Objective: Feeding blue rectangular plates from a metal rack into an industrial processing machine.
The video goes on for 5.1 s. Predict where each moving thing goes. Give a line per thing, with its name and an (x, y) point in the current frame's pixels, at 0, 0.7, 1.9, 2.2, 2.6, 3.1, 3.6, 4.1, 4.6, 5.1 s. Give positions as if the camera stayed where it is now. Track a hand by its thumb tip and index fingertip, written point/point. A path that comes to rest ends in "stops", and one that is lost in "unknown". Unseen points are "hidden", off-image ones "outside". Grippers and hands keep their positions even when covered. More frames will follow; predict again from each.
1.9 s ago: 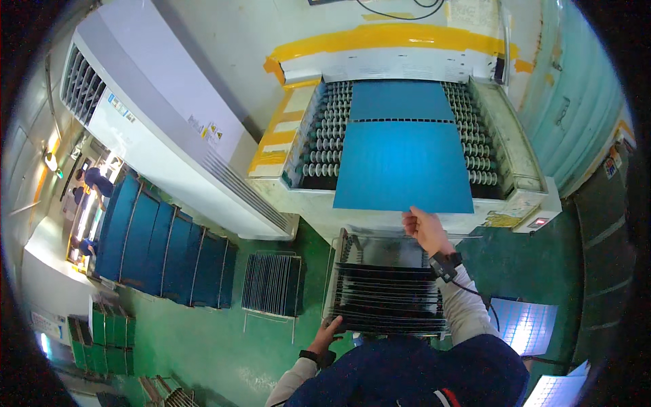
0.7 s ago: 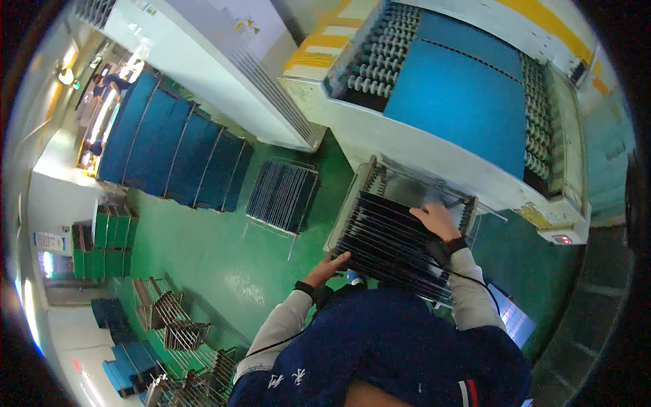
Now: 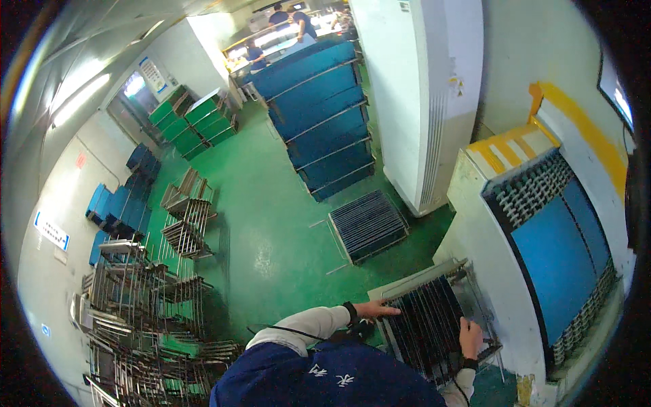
right hand: (464, 319)/(468, 328) (472, 319)/(476, 332) (472, 318)/(480, 322) (476, 318)/(478, 327) (476, 318)/(479, 329) (474, 319)/(477, 331) (475, 319)/(478, 329) (477, 322)/(481, 331) (477, 321)/(480, 332) (472, 315)/(477, 324)

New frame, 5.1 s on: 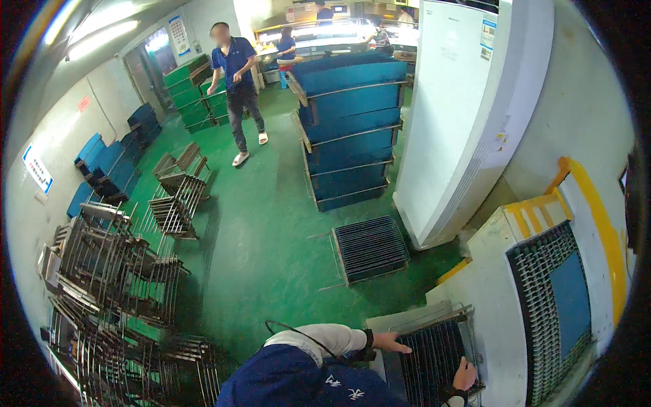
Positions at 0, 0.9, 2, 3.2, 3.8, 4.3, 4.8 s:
blue rectangular plate: (458, 358) (477, 371) (546, 346) (559, 348) (565, 340) stops
left hand: (407, 351)/(404, 331) (404, 347)/(397, 337) (400, 345)/(388, 329) (395, 343)/(388, 332) (397, 343)/(389, 332) (400, 343)/(393, 334) (402, 345)/(392, 334)
right hand: (464, 360)/(465, 368) (468, 364)/(469, 368) (518, 363)/(513, 362) (516, 356)/(505, 356) (450, 369)/(448, 377) (453, 368)/(453, 375) (454, 370)/(454, 375)

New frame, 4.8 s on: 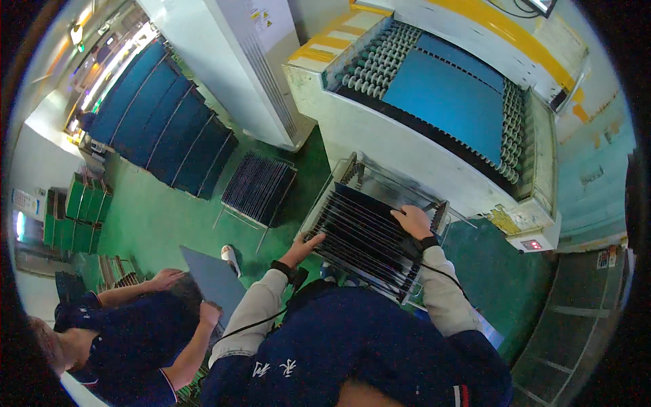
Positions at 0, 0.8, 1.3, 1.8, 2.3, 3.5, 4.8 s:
blue rectangular plate: (374, 205) (376, 208) (390, 205) (470, 112) (442, 165) (440, 144) (446, 132)
right hand: (392, 212)/(401, 215) (393, 215)/(401, 215) (402, 210)/(409, 210) (474, 197)/(473, 192) (425, 217)/(427, 213) (414, 185)/(404, 192) (421, 172)/(411, 179)

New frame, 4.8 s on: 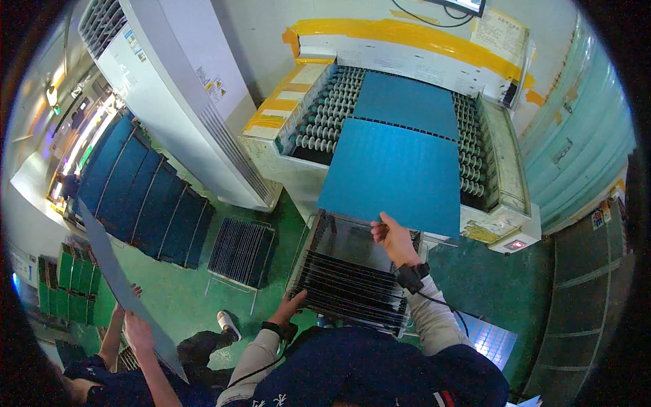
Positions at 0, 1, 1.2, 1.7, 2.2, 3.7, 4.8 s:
blue rectangular plate: (395, 175) (397, 165) (397, 164) (397, 160) (405, 127) stops
blue rectangular plate: hidden hidden hidden hidden hidden (297, 273) (342, 266)
right hand: (384, 214)/(377, 222) (385, 202)/(378, 210) (386, 200)/(380, 208) (388, 195)/(380, 204) (364, 261)/(372, 261) (368, 262)/(383, 264) (363, 257)/(378, 261)

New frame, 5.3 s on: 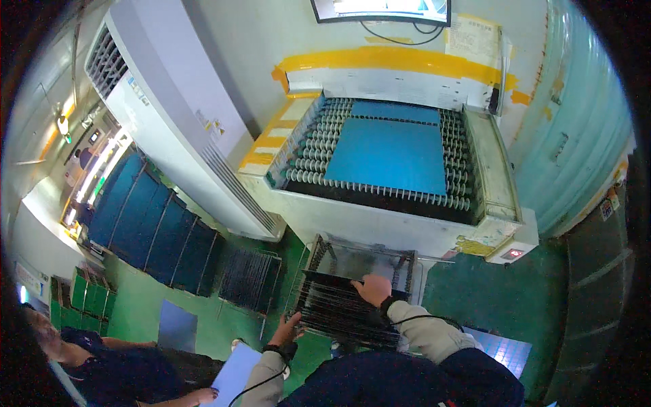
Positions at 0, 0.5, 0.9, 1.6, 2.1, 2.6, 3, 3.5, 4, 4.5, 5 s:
blue rectangular plate: (346, 284) (345, 290) (304, 309) (277, 323) (277, 323) (277, 323) (277, 323) (277, 323) (277, 323) (287, 311) (287, 321)
left hand: (296, 316)/(288, 311) (302, 313)/(300, 309) (310, 311)/(305, 303) (309, 306)/(300, 304) (309, 307)/(301, 307) (310, 305)/(305, 302) (313, 299)/(310, 296) (313, 299)/(308, 296) (316, 300)/(306, 295) (313, 306)/(304, 302) (309, 307)/(287, 304)
right hand: (351, 283)/(365, 285) (355, 283)/(369, 286) (362, 280)/(375, 279) (396, 183)/(401, 171) (395, 172)/(408, 159) (385, 169)/(395, 153) (331, 260)/(329, 243) (323, 278)/(322, 262) (351, 275)/(353, 259) (364, 275)/(374, 264) (361, 275)/(372, 273)

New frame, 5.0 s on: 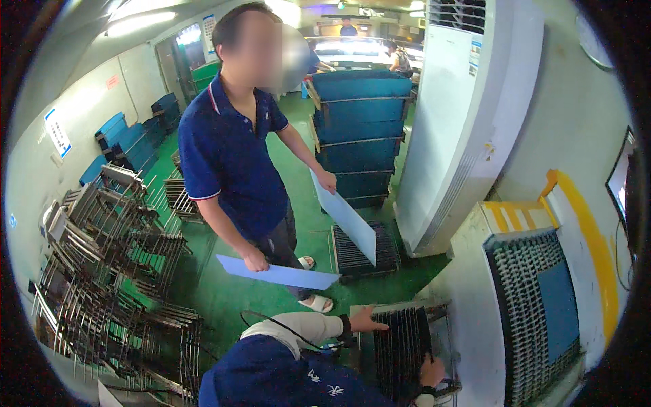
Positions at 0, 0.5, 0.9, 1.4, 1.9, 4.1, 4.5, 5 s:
blue rectangular plate: (425, 346) (427, 345) (430, 341) (431, 342) (424, 346) (530, 333) (531, 328) (538, 318)
left hand: (384, 327)/(373, 303) (388, 365)/(409, 344) (395, 366)/(417, 349) stops
right hand: (427, 355)/(430, 362) (427, 355)/(431, 362) (423, 356)/(428, 362) (425, 355)/(429, 361) (421, 357)/(426, 361) (497, 357)/(493, 356) (509, 334)/(505, 331) (519, 326)/(515, 323)

